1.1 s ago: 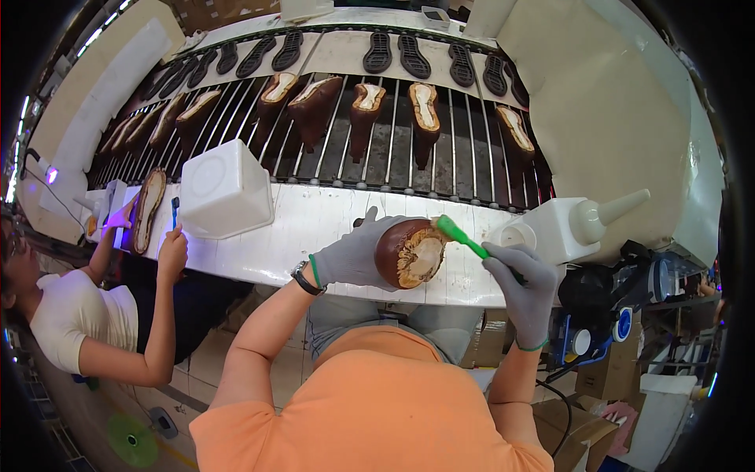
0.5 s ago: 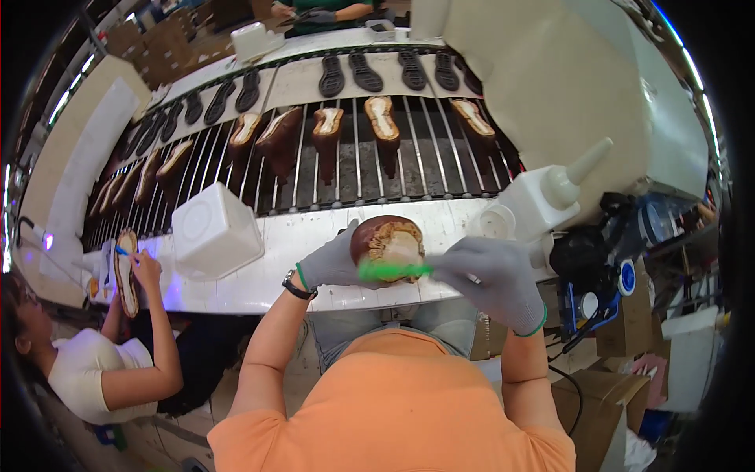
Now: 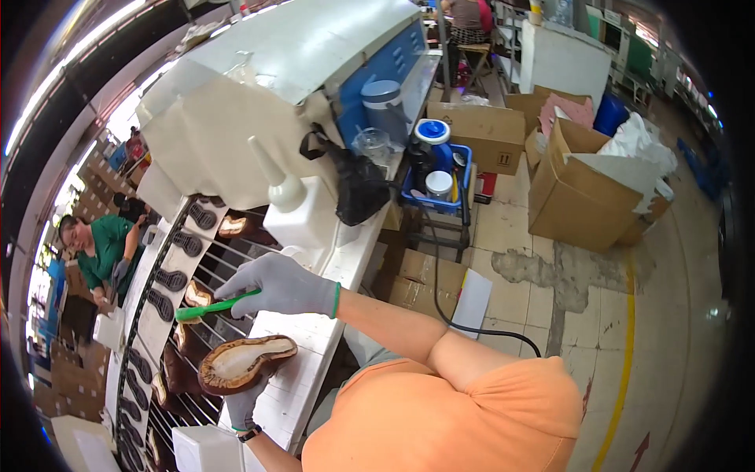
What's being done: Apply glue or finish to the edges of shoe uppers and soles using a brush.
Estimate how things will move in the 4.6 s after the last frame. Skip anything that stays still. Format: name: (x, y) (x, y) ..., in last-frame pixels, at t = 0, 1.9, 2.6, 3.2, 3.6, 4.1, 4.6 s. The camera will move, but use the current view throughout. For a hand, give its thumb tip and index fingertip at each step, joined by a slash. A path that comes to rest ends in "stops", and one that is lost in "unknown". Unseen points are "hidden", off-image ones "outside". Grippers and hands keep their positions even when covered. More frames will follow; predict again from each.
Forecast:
green brush: (215, 307) (227, 350) (238, 351) (314, 261) (320, 264) (289, 328) (266, 330)
brown leather boot: (245, 363) (250, 358) (240, 354) (290, 371) (295, 366) (304, 357) (302, 356)
left hand: (269, 381)/(245, 359) (269, 378)/(245, 344) (254, 376)/(242, 346) (264, 373)/(274, 354) (265, 372)/(285, 349) (268, 360)/(287, 348) (271, 357)/(288, 348)
right hand: (239, 313)/(225, 299) (242, 341)/(224, 336) (246, 325)/(234, 327) (323, 260)/(325, 255) (322, 262)/(324, 267) (292, 316)/(289, 316) (269, 321)/(273, 319)

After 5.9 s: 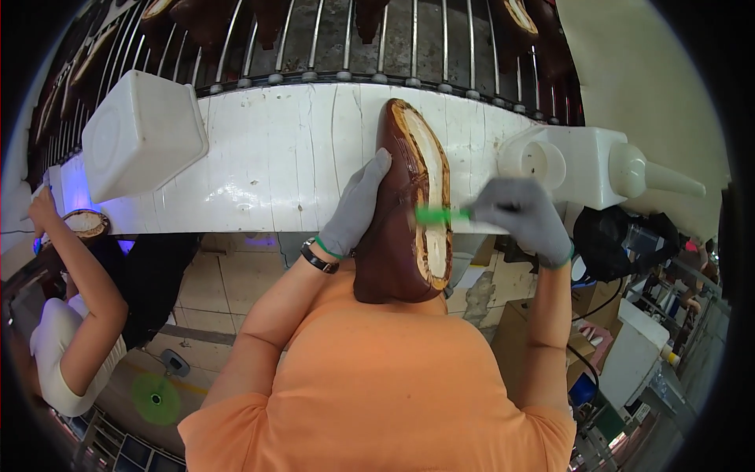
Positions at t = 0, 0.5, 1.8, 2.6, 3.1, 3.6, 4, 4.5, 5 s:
green brush: (448, 215) (446, 191) (468, 262) (473, 260) (469, 242) (460, 170) (456, 158) (449, 98) (418, 137)
brown leather boot: (407, 206) (406, 209) (406, 227) (392, 286) (396, 211) (387, 187) (381, 172) (382, 140) (377, 139)
left hand: (381, 155)/(398, 158) (381, 151)/(403, 157) (418, 151)/(440, 168) (486, 319)/(460, 284) (412, 144)/(437, 154) (372, 100)/(400, 122) (371, 104)/(382, 104) (369, 203)/(340, 108) (345, 219)/(349, 132)
right hand: (476, 213)/(476, 207) (476, 204)/(473, 198) (493, 262)/(484, 244) (494, 257)/(478, 237) (497, 250)/(493, 226) (486, 193)/(484, 181) (481, 173)/(477, 158) (458, 121)/(450, 118) (439, 143)/(433, 146)

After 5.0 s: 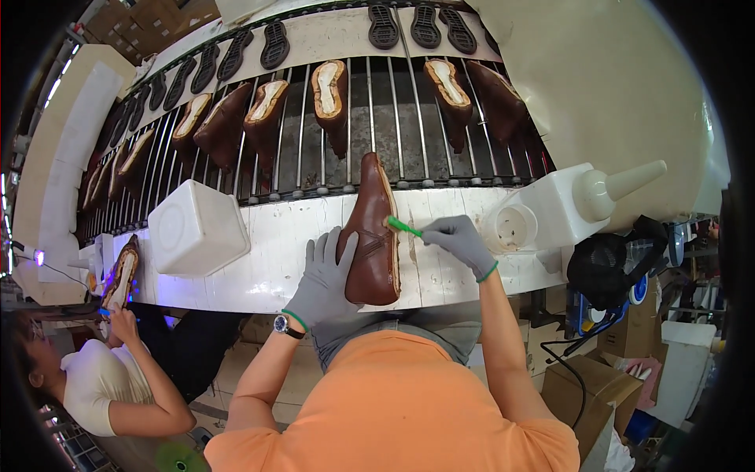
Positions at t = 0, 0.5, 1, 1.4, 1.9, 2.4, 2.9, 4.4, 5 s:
green brush: (408, 229) (395, 162) (455, 260) (464, 254) (459, 246) (470, 266) (468, 269) (511, 241) (426, 272)
brown leather boot: (372, 236) (373, 235) (374, 233) (358, 166) (363, 103) stops
brown leather boot: (498, 100) (498, 100) (498, 100) (498, 100) (498, 100) (486, 102) (493, 109) (339, 249) (393, 259)
left hand: (359, 302)/(351, 233) (361, 298)/(354, 234) (368, 296)/(349, 225) (354, 201)/(366, 177) (402, 174)/(374, 142) (464, 80)/(466, 85) (486, 82)/(473, 85) (369, 272)/(338, 245) (379, 278)/(351, 251)
right hand: (425, 230)/(422, 233) (407, 170)/(408, 176) (451, 266)/(444, 270) (466, 260)/(449, 265) (463, 257)/(445, 257) (478, 278)/(460, 272) (475, 278)/(456, 273) (520, 257)/(519, 256) (443, 287)/(438, 268)

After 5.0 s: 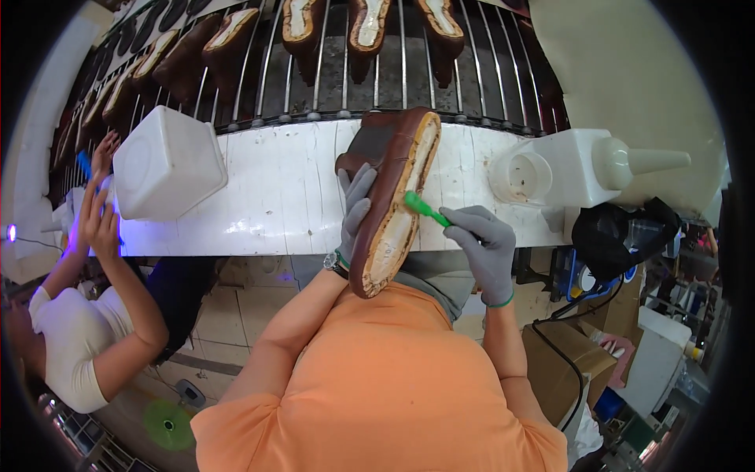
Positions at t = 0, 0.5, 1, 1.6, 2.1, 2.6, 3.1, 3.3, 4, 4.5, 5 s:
green brush: (432, 212) (454, 133) (445, 164) (427, 228) (428, 225) (427, 232) (407, 282) (456, 217) (477, 195) (488, 133) (459, 123)
brown leather boot: (392, 195) (395, 191) (396, 192) (396, 193) (398, 192) (396, 192) (395, 198) (398, 214) (421, 201) (419, 170) (417, 159)
left hand: (373, 216)/(342, 183) (406, 219)/(377, 200) (404, 218)/(377, 203) (400, 222)/(381, 202) (400, 211)/(382, 187) (399, 200)/(391, 163) (401, 210)/(397, 171) (406, 216)/(406, 173) (412, 263)/(447, 179) (387, 223)/(429, 167) (393, 215)/(429, 162)
right hand: (450, 232)/(446, 210) (464, 157)/(464, 145) (464, 181)/(459, 172) (447, 239)/(444, 221) (451, 240)/(445, 221) (456, 244)/(450, 227) (449, 280)/(439, 263) (469, 258)/(462, 238) (504, 221)/(508, 193) (516, 174)/(526, 149) (485, 161)/(485, 137)

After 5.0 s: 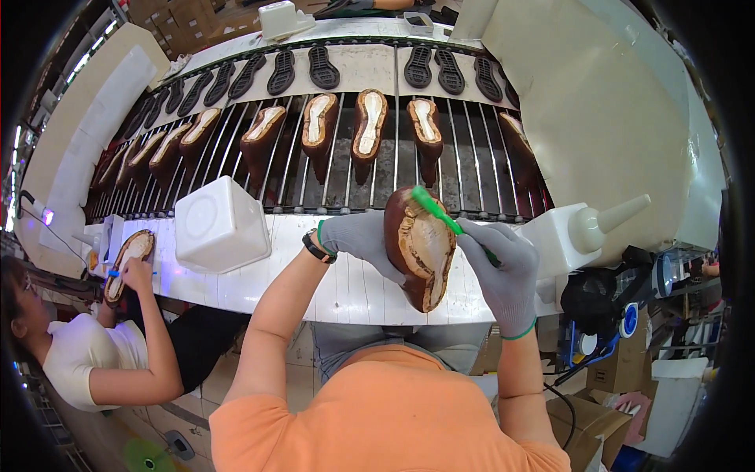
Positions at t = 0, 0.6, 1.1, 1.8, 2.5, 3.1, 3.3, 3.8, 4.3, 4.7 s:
green brush: (446, 218) (427, 242) (519, 276) (454, 276) (430, 228) (445, 267) (449, 303) (447, 318) (438, 269) (447, 306)
brown leather boot: (420, 245) (416, 245) (382, 264) (412, 307) stops
left hand: (402, 287)/(430, 249) (389, 277)/(427, 242) (356, 234)/(388, 232) (395, 276)/(411, 282) (403, 276)/(414, 276) (402, 273)/(416, 278) stops
right hand: (463, 243)/(463, 226) (462, 261)/(464, 252) (524, 291)/(529, 286) (472, 284)/(467, 282) (446, 234)/(449, 236) (463, 270)/(462, 268) (468, 305)/(466, 300) (468, 312)/(466, 309) (460, 272)/(460, 268) (468, 306)/(465, 302)

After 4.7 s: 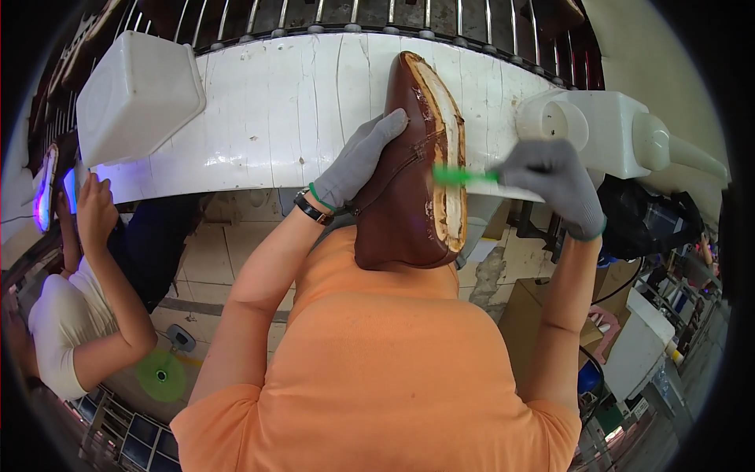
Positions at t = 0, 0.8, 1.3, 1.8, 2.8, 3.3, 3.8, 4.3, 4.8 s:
green brush: (470, 176) (483, 206) (476, 176) (461, 43) (399, 45) (394, 3) (391, 8) (385, 4) (393, 43)
brown leather boot: (415, 171) (413, 185) (398, 230) (414, 208) (352, 92) stops
left hand: (397, 111)/(420, 127) (418, 99)/(446, 122) (499, 240)/(486, 198) (456, 131)/(475, 159) (331, 189)/(313, 75) (321, 188)/(312, 80) (326, 183)/(315, 78) (326, 184)/(314, 81) (321, 180)/(313, 75)
right hand: (501, 182)/(496, 174) (520, 196)/(508, 174) (509, 175)/(489, 141) (525, 83)/(518, 65) (428, 65)/(421, 64) (422, 25)/(413, 31) (419, 26)/(413, 32) (414, 20)/(407, 31) (425, 54)/(420, 65)

